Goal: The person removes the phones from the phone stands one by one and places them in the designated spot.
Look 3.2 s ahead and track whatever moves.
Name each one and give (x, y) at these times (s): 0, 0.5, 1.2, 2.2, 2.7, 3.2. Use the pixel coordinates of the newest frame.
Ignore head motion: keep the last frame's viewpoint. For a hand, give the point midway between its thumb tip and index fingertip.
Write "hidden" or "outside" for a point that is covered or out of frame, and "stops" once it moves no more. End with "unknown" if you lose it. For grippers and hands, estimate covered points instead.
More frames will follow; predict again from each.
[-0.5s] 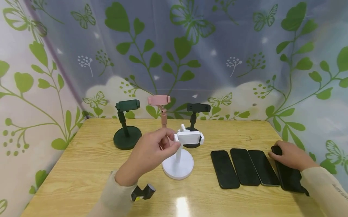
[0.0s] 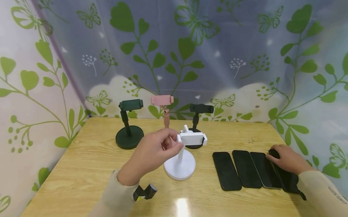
white phone stand: (181, 156) (181, 156) (181, 156) (182, 156) (181, 155) (191, 153)
right hand: (262, 153) (262, 153) (262, 154) (205, 137) (197, 135) (214, 127)

